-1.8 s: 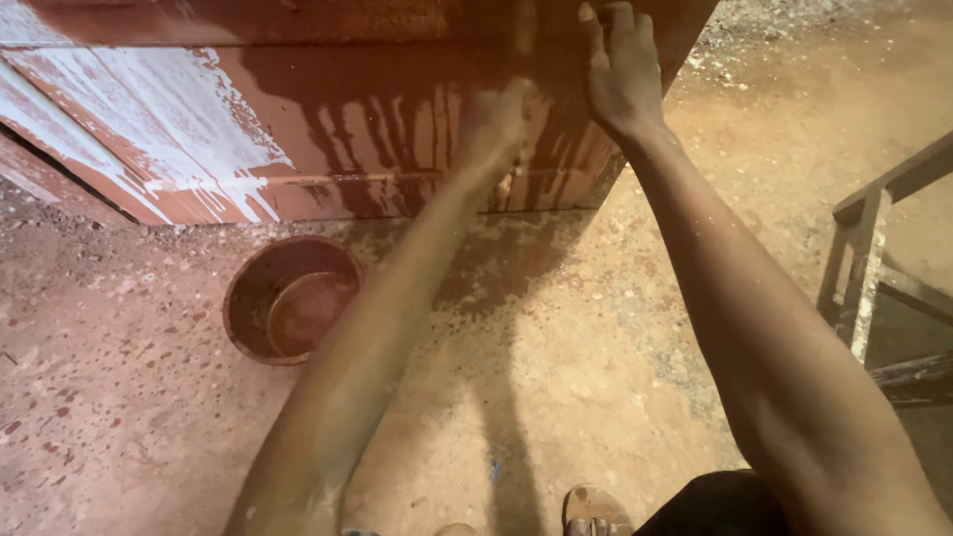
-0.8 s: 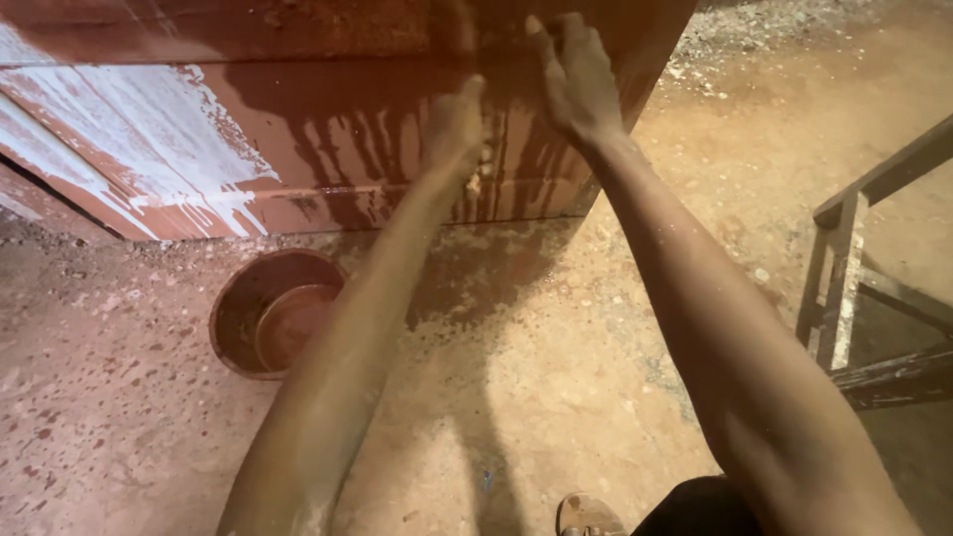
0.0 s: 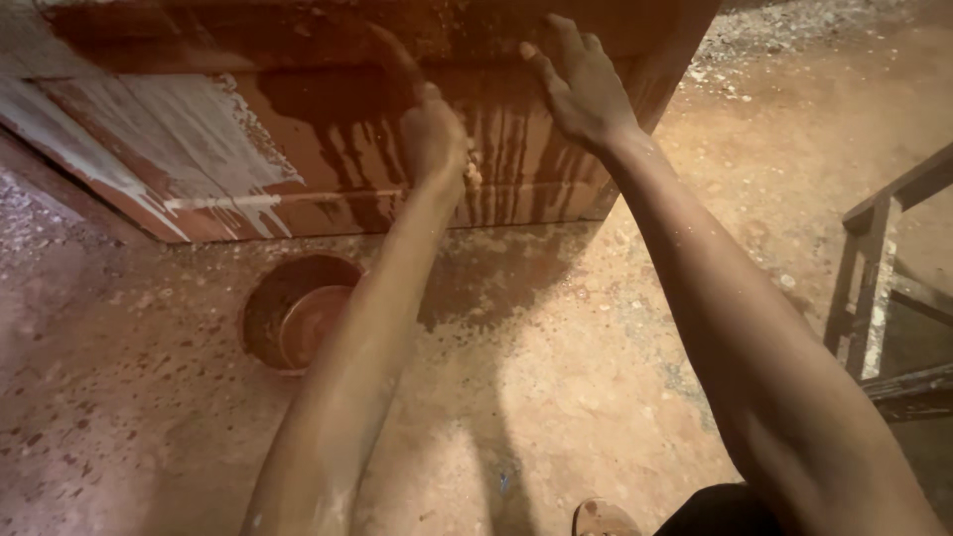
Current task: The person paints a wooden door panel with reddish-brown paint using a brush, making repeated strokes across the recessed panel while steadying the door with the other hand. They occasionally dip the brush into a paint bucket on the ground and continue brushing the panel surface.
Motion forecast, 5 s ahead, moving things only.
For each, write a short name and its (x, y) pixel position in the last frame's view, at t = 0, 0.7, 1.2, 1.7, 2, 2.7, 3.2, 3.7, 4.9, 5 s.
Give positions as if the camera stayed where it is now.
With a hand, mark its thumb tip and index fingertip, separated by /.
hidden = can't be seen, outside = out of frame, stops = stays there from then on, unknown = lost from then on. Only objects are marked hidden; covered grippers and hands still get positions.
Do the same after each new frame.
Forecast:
wooden-handled paintbrush: (423, 92) (422, 98) (474, 100) (461, 94) (409, 110) (482, 89) (424, 89) (476, 84) (474, 81) (513, 70)
left hand: (427, 87)/(459, 123) (424, 92)/(454, 124) (475, 90)/(482, 139) (461, 97)/(470, 134) (417, 98)/(432, 127) (481, 90)/(486, 136) (425, 81)/(445, 131) (472, 85)/(485, 111) (406, 45)/(416, 56) (399, 36)/(396, 36)
right hand: (530, 55)/(555, 15) (537, 53)/(557, 43) (543, 57)/(557, 57) (551, 56)/(564, 51) (547, 50)/(561, 41) (544, 52)/(559, 43) (540, 52)/(556, 45) (548, 53)/(562, 47) (500, 82)/(475, 135) (526, 76)/(500, 126)

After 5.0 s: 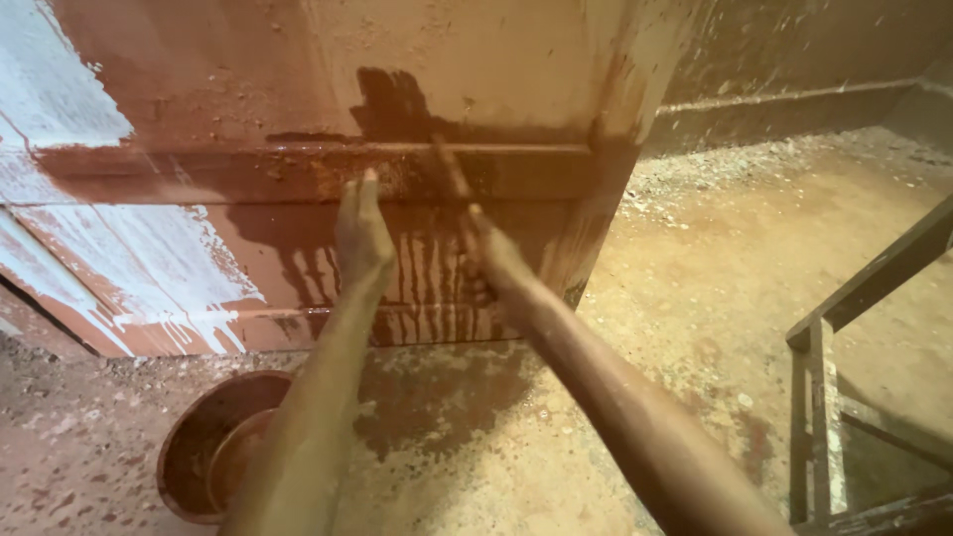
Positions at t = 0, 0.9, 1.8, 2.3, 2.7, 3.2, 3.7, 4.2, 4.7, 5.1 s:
wooden-handled paintbrush: (468, 205) (440, 233) (496, 245) (540, 238) (544, 254) (496, 231) (571, 235) (452, 235) (605, 234) (443, 228)
left hand: (365, 177)/(365, 174) (410, 242)/(374, 195) (436, 269)/(405, 196) (400, 298)/(371, 238) (419, 302)/(397, 242) (409, 293)/(387, 239) (411, 284)/(391, 235) (404, 273)/(373, 219) (432, 268)/(396, 205) (414, 255)/(377, 192)
right hand: (479, 211)/(457, 252) (436, 253)/(431, 260) (491, 268)/(492, 264) (533, 264)/(536, 269) (533, 270)/(529, 288) (498, 237)/(485, 267) (557, 247)/(546, 270) (457, 237)/(445, 267) (583, 245)/(580, 266) (445, 238)/(446, 261)

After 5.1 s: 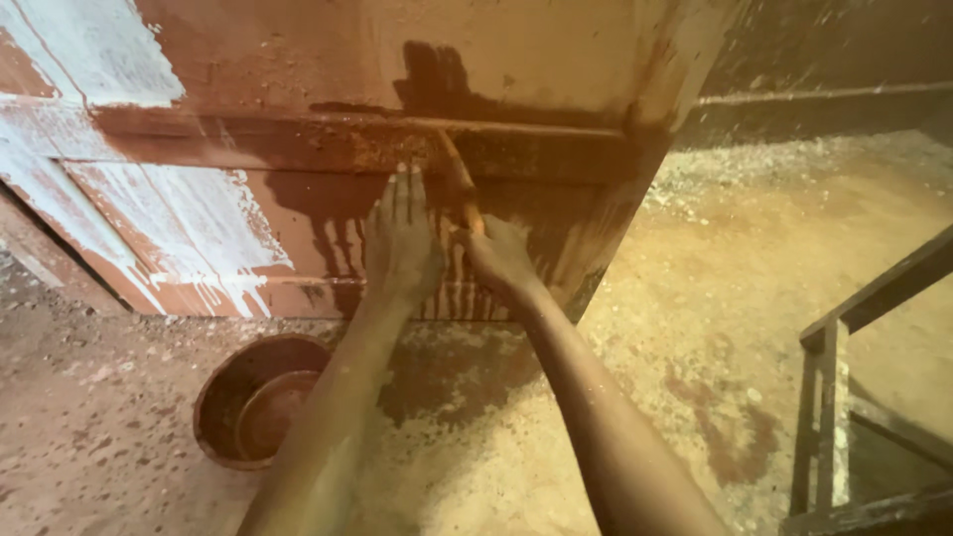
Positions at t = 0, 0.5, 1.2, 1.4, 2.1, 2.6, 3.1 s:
wooden-handled paintbrush: (469, 207) (599, 204) (439, 192) (554, 200) (479, 204) (611, 209) (493, 201)
left hand: (440, 232)/(407, 167) (455, 223)/(429, 153) (414, 218)/(384, 153) (431, 215)/(401, 150) (414, 229)/(370, 166) (433, 234)/(398, 172) (425, 232)/(386, 174)
right hand: (471, 216)/(469, 240) (590, 211)/(581, 223) (429, 197)/(436, 235) (535, 201)/(532, 228) (467, 215)/(458, 233) (585, 210)/(584, 225) (474, 201)/(454, 216)

